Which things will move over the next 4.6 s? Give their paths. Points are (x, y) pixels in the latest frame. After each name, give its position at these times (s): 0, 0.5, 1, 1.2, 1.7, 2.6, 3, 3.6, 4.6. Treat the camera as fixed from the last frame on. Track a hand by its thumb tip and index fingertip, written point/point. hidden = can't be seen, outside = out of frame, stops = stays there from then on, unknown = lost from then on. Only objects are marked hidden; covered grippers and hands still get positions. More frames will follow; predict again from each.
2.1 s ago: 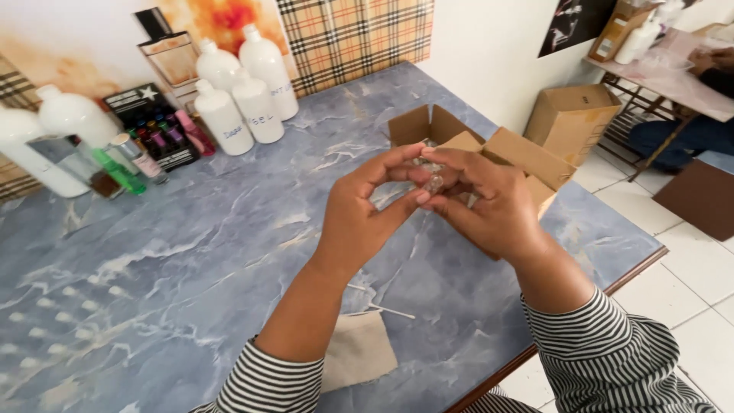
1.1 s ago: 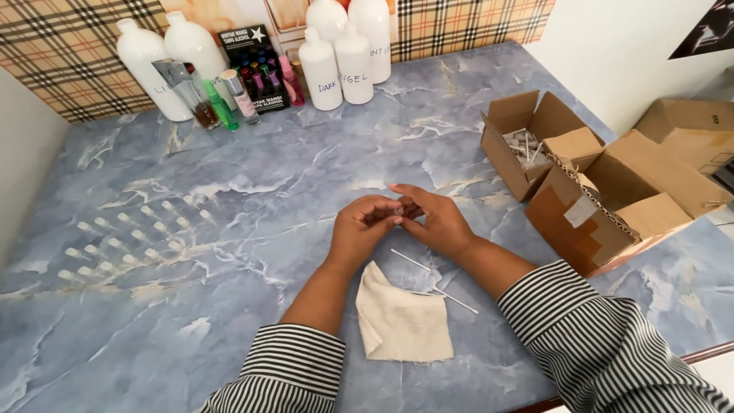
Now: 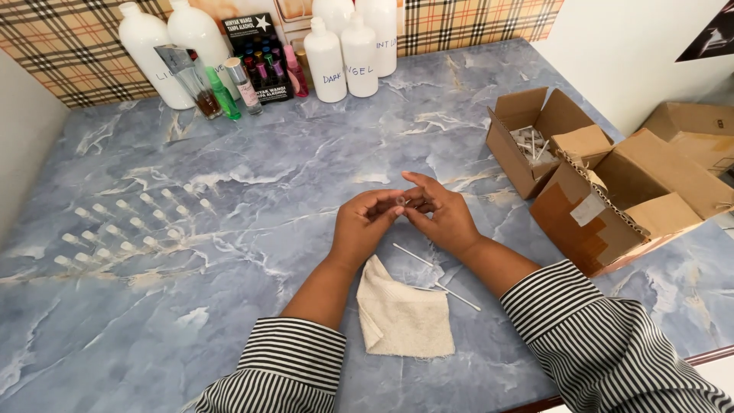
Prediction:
left hand: (402, 209)/(400, 191) (390, 198)/(393, 186) (393, 199)/(393, 181) (396, 203)/(391, 181) (403, 209)/(399, 193) (397, 203)/(396, 187) (405, 210)/(396, 191) (409, 212)/(407, 196) (400, 207)/(395, 189)
right hand: (407, 211)/(404, 173) (398, 216)/(397, 184) (398, 214)/(397, 183) (399, 216)/(400, 179) (404, 209)/(403, 179) (401, 206)/(402, 191) stops

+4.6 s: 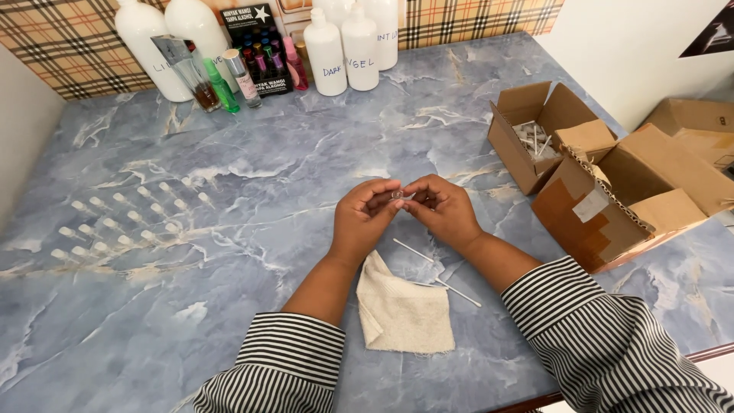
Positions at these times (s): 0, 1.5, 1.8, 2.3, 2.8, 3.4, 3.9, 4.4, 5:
small clear spray pump with dip tube: (399, 195) (406, 201) (397, 193) (398, 193) (407, 200) (408, 205) (411, 205) (403, 195) (399, 195)
left hand: (401, 201)/(396, 183) (413, 208)/(407, 189) (399, 199)/(399, 179) (397, 198)/(392, 187) (412, 206)/(404, 192) (413, 208)/(410, 194) (413, 209)/(414, 198) (403, 200)/(403, 188) (405, 202)/(402, 180)
right hand: (404, 204)/(406, 190) (404, 208)/(410, 195) (403, 207)/(403, 192) (404, 205)/(405, 190) (403, 208)/(403, 194) (406, 203)/(406, 190) (414, 193)/(406, 184) (410, 194)/(403, 190) (404, 200)/(404, 190)

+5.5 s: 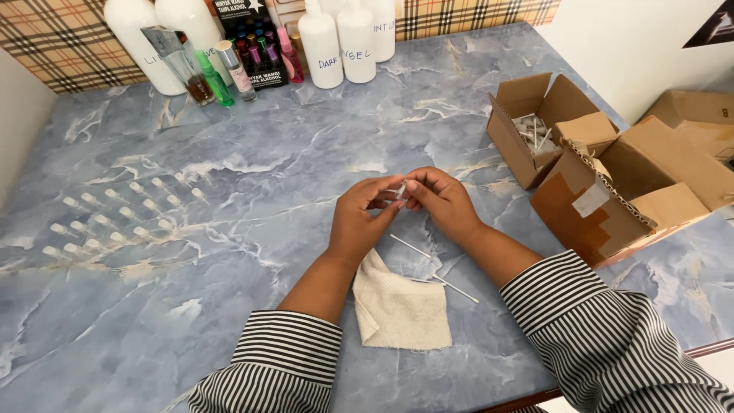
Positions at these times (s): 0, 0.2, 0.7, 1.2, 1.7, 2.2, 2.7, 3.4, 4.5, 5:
small clear spray pump with dip tube: (400, 190) (401, 190) (399, 188) (401, 191) (398, 187) (382, 176) (380, 173) (379, 171) (392, 184) (390, 182)
white cotton swab: (409, 247) (409, 247) (409, 247) (409, 247) (409, 247) (409, 247) (412, 235) (414, 220) (406, 220) (406, 220)
left hand: (404, 203)/(401, 177) (404, 201)/(402, 179) (396, 195)/(395, 172) (406, 202)/(402, 178) (393, 196)/(394, 164) (384, 186)/(383, 160) (381, 184)/(378, 161) (383, 182)/(380, 159) (395, 187)/(395, 176) (394, 187)/(392, 175)
right hand: (410, 182)/(404, 181) (411, 180)/(404, 179) (408, 188)/(403, 177) (401, 195)/(403, 185) (398, 203)/(398, 180) (399, 209)/(398, 187) (412, 242)/(410, 239) (412, 227)/(406, 221) (384, 297)/(361, 275) (382, 294)/(366, 284)

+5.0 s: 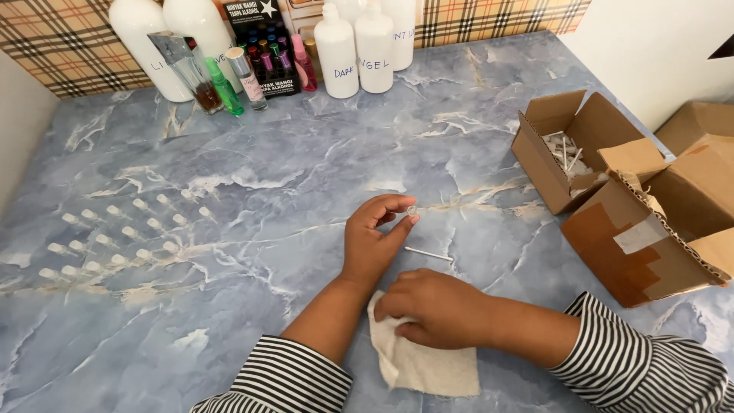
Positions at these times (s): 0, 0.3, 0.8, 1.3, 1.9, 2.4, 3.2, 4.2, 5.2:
cream cloth: (424, 353) (434, 332) (453, 222) (429, 235) (432, 233) (431, 235) (427, 243) stops
right hand: (400, 332)/(383, 322) (416, 295)/(398, 268) (439, 203)/(442, 172) (429, 212)/(430, 202) (427, 210)/(427, 202) (435, 211)/(429, 200) (422, 218)/(420, 205) stops

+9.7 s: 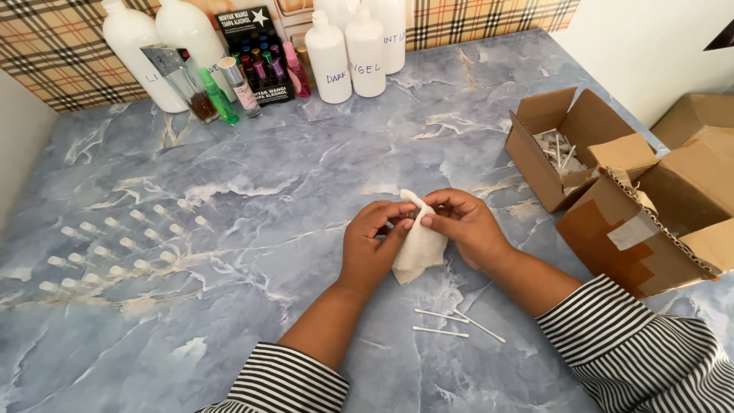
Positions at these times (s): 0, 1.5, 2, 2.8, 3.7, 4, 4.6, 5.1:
small clear spray pump with dip tube: (413, 213) (408, 213) (409, 213) (392, 200) (392, 202) (395, 203) (402, 214) (402, 215)
cream cloth: (419, 241) (417, 241) (418, 242) (411, 308) (408, 302) stops
white cotton swab: hidden hidden hidden (420, 236) (424, 212) stops
left hand: (412, 218)/(412, 205) (405, 214)/(407, 206) (407, 214)/(408, 204) (390, 205)/(392, 194) (390, 209)/(388, 195) (393, 212)/(393, 199) (403, 221)/(406, 207) (401, 224)/(403, 206)
right hand: (421, 219)/(422, 201) (415, 221)/(420, 205) (418, 215)/(419, 204) (392, 308)/(387, 293) (431, 215)/(433, 212) (427, 209)/(426, 207) (425, 212)/(423, 213) (429, 212)/(433, 209)

